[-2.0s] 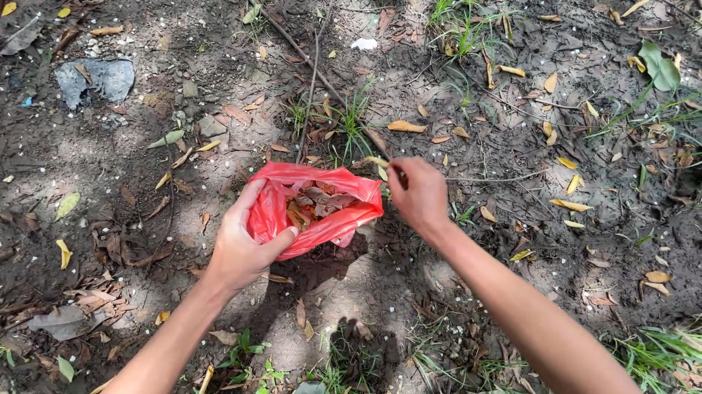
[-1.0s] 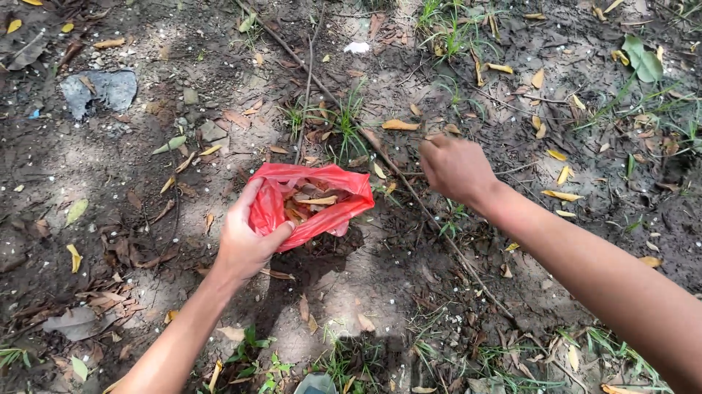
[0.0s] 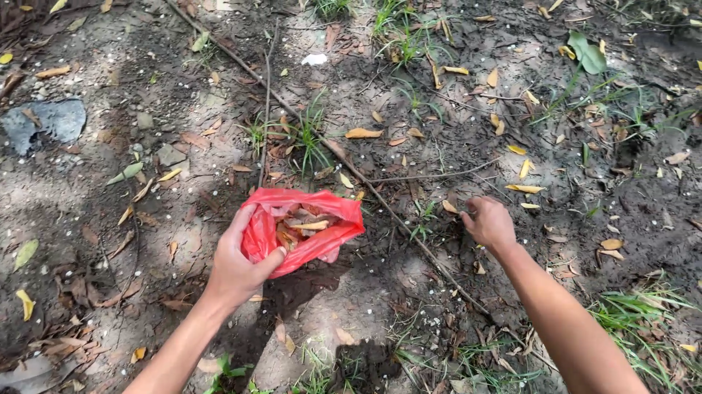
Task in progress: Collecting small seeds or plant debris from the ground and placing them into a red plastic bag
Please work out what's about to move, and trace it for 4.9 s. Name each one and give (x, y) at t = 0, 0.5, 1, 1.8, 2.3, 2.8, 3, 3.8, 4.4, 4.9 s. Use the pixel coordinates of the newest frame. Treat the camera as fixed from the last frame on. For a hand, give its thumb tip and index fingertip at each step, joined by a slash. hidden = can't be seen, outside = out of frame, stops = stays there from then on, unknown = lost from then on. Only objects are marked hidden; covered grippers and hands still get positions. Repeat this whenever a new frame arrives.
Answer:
red plastic bag: (301, 229) (335, 249) (341, 257) (330, 270) (327, 265) (335, 266) (353, 253) (387, 255) (387, 276) (378, 308)
narrow pale yellow leaf: (310, 225) (343, 246) (348, 257) (337, 267) (334, 265) hidden hidden hidden hidden hidden
small tan oval leaf: (449, 206) (449, 206) (446, 204) (445, 204) (345, 241) hidden hidden hidden hidden hidden
left hand: (288, 259)/(264, 211) (313, 272)/(298, 217) (315, 283)/(303, 224) (308, 284)/(294, 242) (301, 279)/(295, 242) (306, 259)/(309, 242) (308, 251)/(322, 244) (341, 236)/(339, 221) (337, 266)/(342, 262) (340, 312)/(348, 279)
right hand: (462, 217)/(466, 211) (449, 212)/(455, 204) (447, 211)/(451, 216) (443, 209)/(450, 208) (357, 246)/(351, 244) (376, 276)/(378, 272) (395, 258)/(390, 252) (444, 272)/(426, 243) (425, 283)/(426, 254) (407, 322)/(396, 291)

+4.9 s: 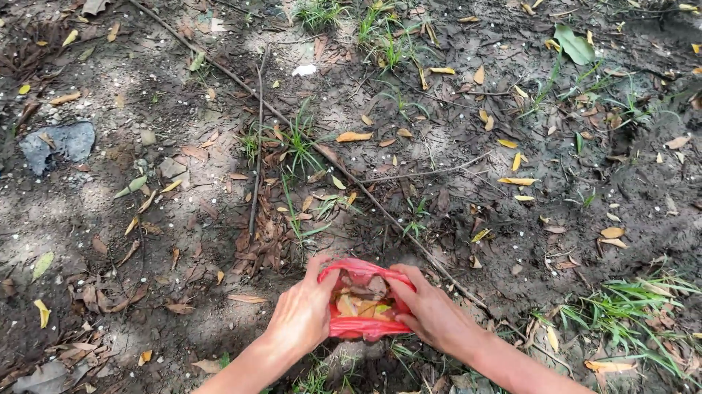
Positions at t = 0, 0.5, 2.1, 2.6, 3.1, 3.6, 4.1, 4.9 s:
red plastic bag: (365, 299) (366, 305) (356, 289) (334, 272) (287, 285) (342, 290) (352, 295) (360, 295)
long orange leaf: (609, 367) (609, 367) (609, 367) (609, 367) (604, 355) (595, 360) (585, 329) (360, 298)
left hand: (328, 304)/(336, 272) (336, 309)/(349, 279) (325, 298)/(341, 266) (303, 285)/(310, 249) (256, 308)/(261, 259) (311, 305)/(316, 262) (326, 309)/(329, 271) (335, 311)/(345, 269)
right hand: (394, 312)/(382, 281) (413, 310)/(393, 292) outside/(284, 364) (508, 341)/(482, 337) (621, 376)/(624, 375) (604, 368)/(597, 350) (592, 335)/(589, 334) (404, 297)/(395, 279)

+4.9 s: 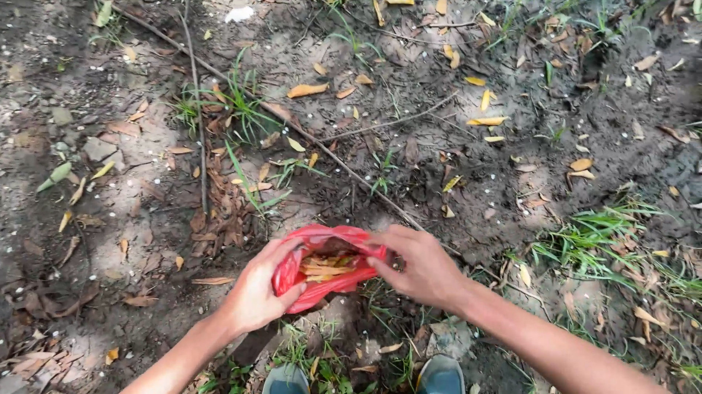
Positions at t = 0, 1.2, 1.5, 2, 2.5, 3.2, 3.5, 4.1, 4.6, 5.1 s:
red plastic bag: (327, 266) (310, 260) (312, 258) (319, 262) (343, 266) (316, 260) (320, 260) (324, 262) (327, 260) (332, 260)
long orange leaf: (327, 269) (320, 255) (324, 255) (324, 258) (345, 266) (317, 261) (322, 261) (330, 260) (332, 260) hidden
small yellowish leaf scrap: (510, 256) (510, 256) (506, 264) (527, 251) hidden hidden hidden hidden hidden hidden
pale yellow pointed leaf: (524, 275) (524, 275) (524, 275) (524, 275) (524, 275) (524, 275) (524, 275) (521, 270) (476, 242) (422, 245)
left hand: (301, 285)/(307, 241) (287, 281)/(284, 236) (290, 282)/(286, 234) (297, 285)/(293, 237) (317, 288)/(322, 239) (277, 279)/(282, 247) (283, 280)/(289, 246) (287, 280)/(297, 244) (293, 276)/(297, 244) (301, 279)/(313, 242)
right hand: (371, 262)/(361, 245) (504, 274)/(508, 281) (499, 272)/(505, 280) (525, 266)/(517, 268) (368, 282)/(369, 266) (560, 279)/(551, 266) (526, 280)/(529, 274) (521, 278)/(529, 282) (486, 253)/(488, 253) (359, 265)/(359, 265)

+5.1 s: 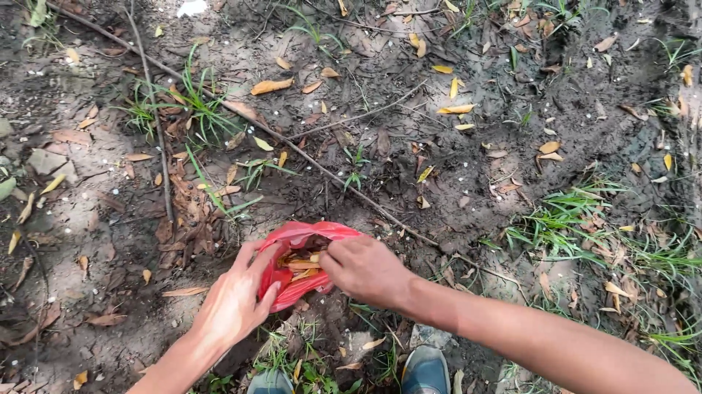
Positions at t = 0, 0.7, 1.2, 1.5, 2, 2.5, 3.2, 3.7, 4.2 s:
red plastic bag: (304, 260) (301, 258) (306, 257) (307, 258) (301, 256) (295, 253) (295, 250) (296, 250) (290, 255)
pale yellow pointed leaf: (396, 237) (309, 249) (311, 247) (311, 249) (309, 248) (305, 244) (305, 242) (303, 243) hidden
yellow-green leaf: (424, 174) (424, 174) (424, 174) (424, 174) (424, 174) (424, 174) (425, 174) (378, 187) hidden
left hand: (273, 282)/(283, 243) (269, 283)/(269, 244) (277, 282)/(272, 240) (273, 285)/(274, 240) (275, 283)/(274, 236) (267, 280)/(260, 239) (267, 279)/(260, 239) (272, 279)/(263, 236) (265, 284)/(255, 238)
right hand: (332, 263)/(332, 263) (434, 216)/(429, 212) (424, 207)/(428, 204) (427, 206)/(424, 206) (326, 260)/(323, 243) (443, 184)/(439, 187) (434, 170)/(434, 168) (390, 184)/(385, 181) (351, 231)/(345, 224)

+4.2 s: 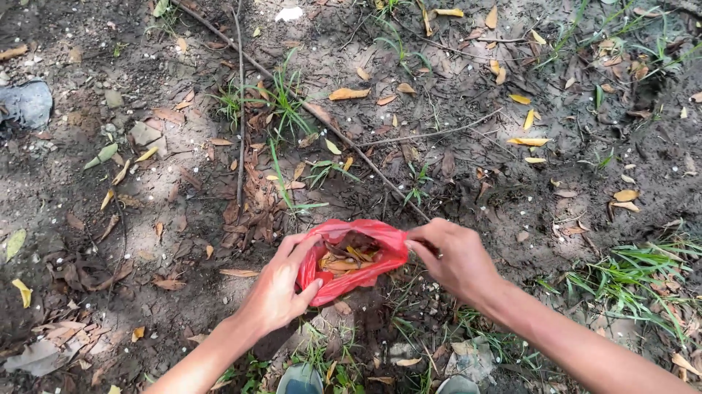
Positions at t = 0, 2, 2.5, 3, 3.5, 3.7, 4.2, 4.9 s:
red plastic bag: (351, 258) (323, 251) (323, 251) (323, 251) (321, 249) (336, 245) (352, 247) (382, 264)
small dark brown leaf piece: hidden hidden hidden (464, 303) (450, 262) (404, 260) hidden hidden
left hand: (321, 282)/(319, 236) (546, 354)/(549, 361) (356, 367)/(309, 379) (318, 305)/(303, 325) (290, 268)/(268, 238) (296, 266)/(300, 255) (319, 278)/(324, 244) (342, 296)/(353, 265)
right hand: (412, 246)/(406, 237) (471, 271)/(467, 262) (470, 302)/(464, 289) (465, 301)/(471, 300) (456, 274)/(458, 278) (417, 269)/(416, 270) (423, 277)/(418, 271) (394, 385)/(393, 377)

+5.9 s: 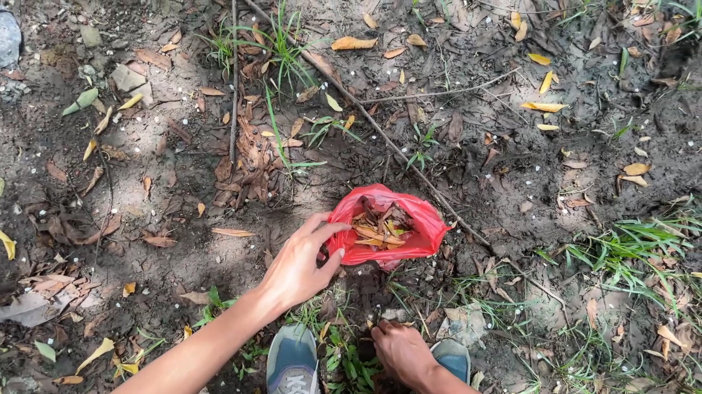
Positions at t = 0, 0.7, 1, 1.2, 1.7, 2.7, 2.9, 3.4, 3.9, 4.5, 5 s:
red plastic bag: (385, 225) (380, 224) (376, 222) (373, 223) (371, 224) (374, 225) stops
dry brown leaf: (490, 275) (490, 275) (490, 275) (490, 275) (496, 274) (487, 274) (492, 272) (433, 238) hidden hidden hidden
left hand: (341, 251)/(350, 226) (335, 249)/(344, 223) (331, 249)/(340, 224) (329, 250)/(339, 225) (326, 250)/(334, 225) (329, 251)/(339, 226) (331, 249)/(340, 226) (332, 248)/(343, 217) stops
right hand: (377, 338)/(380, 344) (394, 263)/(396, 257) (468, 221)/(470, 208) (494, 242)/(492, 234) (494, 272)/(493, 264) (493, 275)/(501, 283) (494, 270)/(499, 278) (431, 250)/(429, 236) (535, 288)/(530, 285) (497, 280)/(501, 279) (500, 281)/(500, 282)

